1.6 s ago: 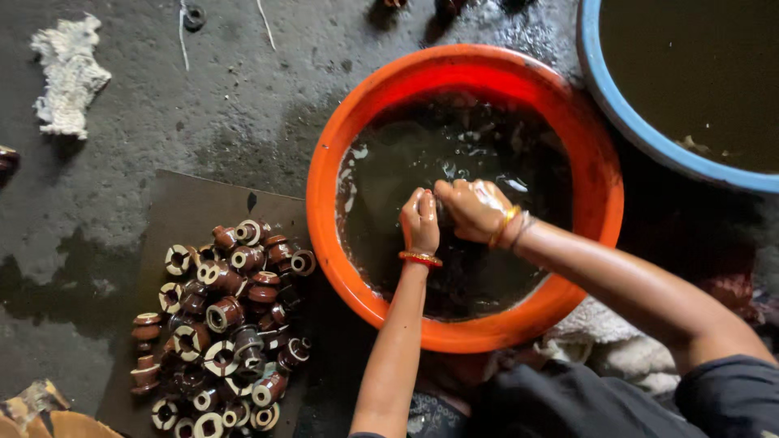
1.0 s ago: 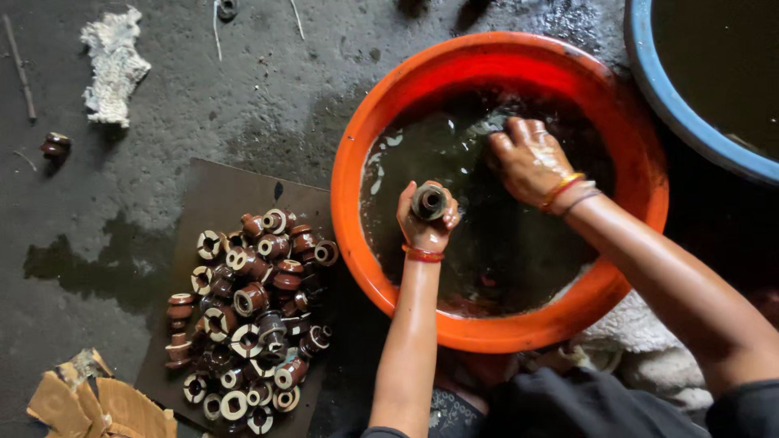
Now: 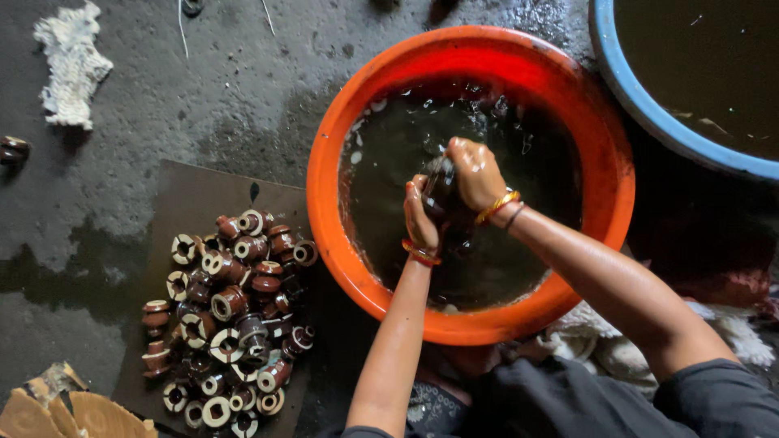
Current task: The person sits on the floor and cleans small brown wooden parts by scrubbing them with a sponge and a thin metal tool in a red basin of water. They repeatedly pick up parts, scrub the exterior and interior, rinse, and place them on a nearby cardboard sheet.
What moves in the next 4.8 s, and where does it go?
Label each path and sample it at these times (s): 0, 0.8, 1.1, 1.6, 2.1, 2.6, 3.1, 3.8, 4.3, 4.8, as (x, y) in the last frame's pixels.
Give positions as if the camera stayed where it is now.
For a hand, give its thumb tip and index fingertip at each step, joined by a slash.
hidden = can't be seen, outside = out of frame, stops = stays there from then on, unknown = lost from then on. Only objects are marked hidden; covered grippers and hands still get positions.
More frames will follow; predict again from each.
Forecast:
gray scrubbing sponge: (442, 168) (492, 158) hidden hidden hidden hidden (490, 142) (491, 142) (540, 111) (528, 124)
brown spool-shaped part with white end: (438, 198) (445, 176) (471, 150) (247, 309) hidden hidden hidden hidden hidden hidden
left hand: (410, 183)/(433, 177) (469, 180)/(435, 159) (490, 162)/(440, 125) (245, 303)/(236, 302) (191, 363)/(194, 364) (298, 178)/(299, 180) (462, 124)/(450, 107) (485, 205)/(493, 179) (556, 190)/(548, 178) (505, 253)/(529, 230)
right hand: (452, 141)/(449, 158) (499, 145)/(497, 158) (520, 139)/(527, 141) (526, 109)/(531, 110) (532, 113)/(537, 110) (521, 128)/(529, 124) (507, 139)/(511, 139) (508, 126)/(509, 127) (570, 92)/(564, 93) (547, 104)/(540, 107)

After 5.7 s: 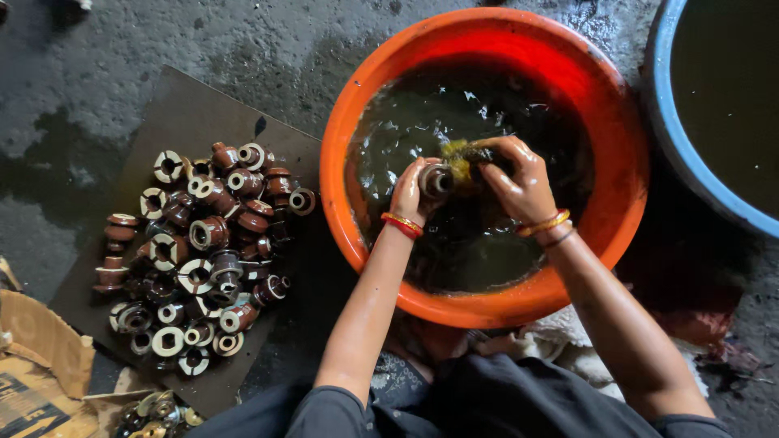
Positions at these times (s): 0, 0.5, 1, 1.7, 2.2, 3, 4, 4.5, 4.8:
gray scrubbing sponge: (464, 155) (455, 171) (497, 146) (451, 188) (459, 163) (460, 160) (452, 186) (471, 181) (473, 153)
brown spool-shaped part with white end: (437, 183) (445, 192) (437, 181) (440, 202) (436, 182) (438, 186) (442, 198) (449, 188) (443, 171)
left hand: (419, 156)/(436, 161) (438, 166)/(447, 171) (418, 159)/(442, 169) (440, 166)/(447, 187) (415, 161)/(429, 166) (414, 159)/(430, 170) (433, 165)/(444, 175) (440, 167)/(435, 157) (428, 163)/(442, 148)
right hand: (477, 176)/(472, 156) (460, 163)/(466, 168) (492, 160)/(506, 144) (455, 211)/(445, 207) (446, 154)/(450, 155) (452, 158)/(454, 157) (455, 214)/(435, 198) (460, 207)/(456, 173) (467, 166)/(473, 147)

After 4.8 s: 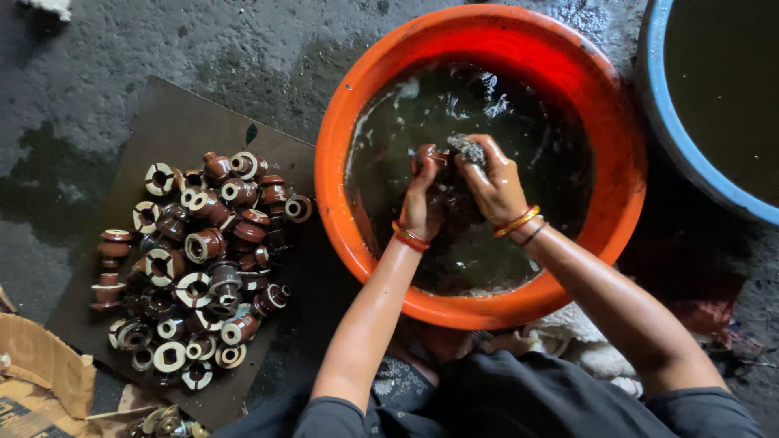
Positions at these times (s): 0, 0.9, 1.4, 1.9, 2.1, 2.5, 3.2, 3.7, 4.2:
gray scrubbing sponge: (467, 151) (451, 181) (462, 159) hidden hidden hidden hidden hidden (545, 152)
brown spool-shaped part with white end: (438, 170) (443, 186) (444, 177) (476, 149) (493, 139) (265, 196) (124, 220) (154, 215) (136, 216)
left hand: (423, 163)/(436, 147) (459, 183)/(446, 157) (463, 191)/(429, 145) (505, 164)/(481, 130) (518, 154)/(503, 114) (304, 176)/(282, 179) (157, 195)/(129, 201) (174, 195)/(132, 201) (352, 126)/(346, 120)
right hand: (462, 164)/(467, 145) (468, 194)/(459, 182) (468, 147)/(466, 160) (518, 147)/(511, 145) (525, 143)/(520, 143) (534, 127)/(536, 136) (550, 155)/(557, 156) (551, 171)/(559, 173) (541, 145)/(554, 143)

